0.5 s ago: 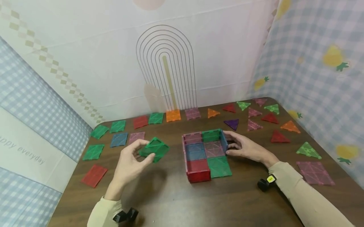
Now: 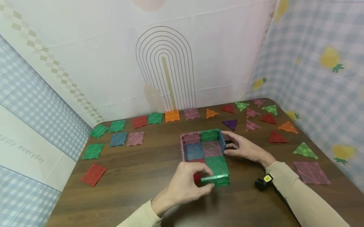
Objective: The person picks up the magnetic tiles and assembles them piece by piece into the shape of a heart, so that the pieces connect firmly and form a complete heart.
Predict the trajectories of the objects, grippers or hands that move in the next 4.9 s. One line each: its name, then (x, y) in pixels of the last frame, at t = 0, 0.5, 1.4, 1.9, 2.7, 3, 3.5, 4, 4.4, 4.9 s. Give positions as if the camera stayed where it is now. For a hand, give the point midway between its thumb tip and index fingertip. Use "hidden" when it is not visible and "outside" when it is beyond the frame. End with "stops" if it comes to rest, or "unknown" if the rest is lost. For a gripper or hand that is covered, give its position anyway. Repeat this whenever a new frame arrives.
green square tile: (216, 181) (219, 172) (221, 170) (218, 172) stops
pink square tile: (312, 173) (312, 173) (312, 173) (312, 173) (312, 173) (310, 172) (279, 166) (230, 160) (226, 158) (226, 157)
left hand: (214, 182) (217, 173) (218, 171) (187, 154) (184, 158) (184, 158) (184, 158) (184, 158) (181, 155) (145, 136)
right hand: (223, 141) (223, 141) (223, 141) (223, 141) (293, 152) (305, 172) (275, 167) (232, 158) (226, 157) (226, 156)

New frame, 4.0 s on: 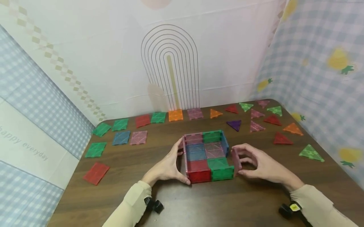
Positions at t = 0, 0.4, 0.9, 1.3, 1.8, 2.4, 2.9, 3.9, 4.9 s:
pink square tile: (138, 137) (138, 137) (141, 136) (148, 140) (190, 136) (194, 140) stops
orange square tile: (176, 115) (176, 115) (176, 115) (176, 115) (176, 115) (176, 115) (176, 115) (174, 138) (217, 135)
left hand: (188, 158) (185, 155) (148, 135) (151, 141) (188, 135) (194, 132) (178, 122) (174, 140) (212, 136)
right hand: (237, 160) (231, 158) stops

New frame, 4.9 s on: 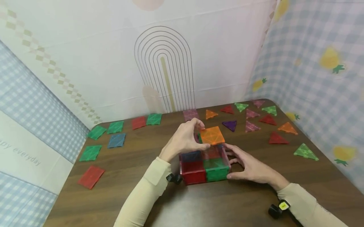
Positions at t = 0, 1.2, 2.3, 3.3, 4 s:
pink square tile: (191, 114) (191, 114) (176, 129) (177, 141) (192, 161)
left hand: (207, 137) (184, 120) (174, 137) (171, 146) (189, 163)

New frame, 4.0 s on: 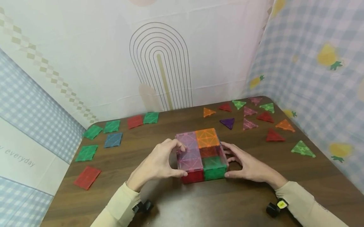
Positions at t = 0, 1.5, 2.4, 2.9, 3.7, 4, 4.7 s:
multicolored magnetic tile box: (202, 156) (202, 156) (202, 156) (202, 156) (200, 155) (185, 152) (156, 145)
green square tile: (216, 173) (216, 173) (216, 173) (216, 173) (216, 173) (199, 168) (167, 160)
pink square tile: (187, 140) (187, 140) (187, 140) (187, 140) (187, 140) (171, 139) (144, 133)
orange square tile: (208, 137) (208, 137) (208, 137) (208, 137) (208, 137) (192, 135) (163, 129)
pink square tile: (189, 160) (189, 160) (189, 160) (189, 160) (189, 160) (174, 156) (144, 149)
green square tile: (151, 117) (156, 130) (185, 133) (214, 155) (212, 155) (197, 151) (166, 144)
left hand: (187, 162) (162, 138) (184, 133) (217, 155) (178, 159) (168, 158) (140, 149)
right hand: (224, 157) (224, 157) (224, 157) (224, 157) (221, 157) (206, 153) (178, 146)

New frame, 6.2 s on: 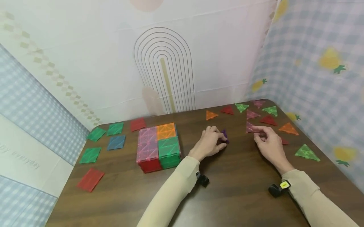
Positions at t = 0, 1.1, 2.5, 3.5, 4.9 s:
purple triangle tile: (225, 136) (210, 143) (213, 143) (212, 142) (189, 126)
pink triangle tile: (250, 127) (241, 135) (222, 142) (222, 142) (191, 130)
red triangle tile: (284, 142) (284, 142) (278, 139) (233, 143) (195, 137)
left hand: (227, 143) (212, 144) (214, 144) (213, 142) (202, 169)
right hand: (254, 131) (241, 134) (275, 136) (227, 145) (196, 138)

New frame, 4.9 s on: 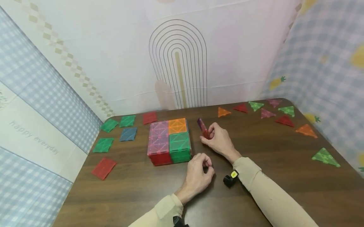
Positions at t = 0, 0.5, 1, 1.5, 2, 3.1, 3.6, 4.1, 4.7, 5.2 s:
orange triangle tile: (223, 112) (223, 112) (223, 112) (223, 112) (229, 118) (234, 156) (229, 153) stops
light green triangle tile: (325, 157) (325, 157) (326, 158) (323, 159) (322, 159) (271, 145) (241, 150) stops
orange triangle tile: (307, 131) (307, 131) (307, 131) (307, 131) (307, 131) (307, 131) (307, 131) (307, 131) (305, 131) (276, 148)
left hand: (212, 167) (231, 150) (240, 131) (237, 123) (236, 126) (237, 157) (232, 154) stops
right hand: (207, 135) (246, 141) (321, 150) (318, 154) (314, 153) (267, 146) (238, 153) (240, 153) (301, 133) (270, 149)

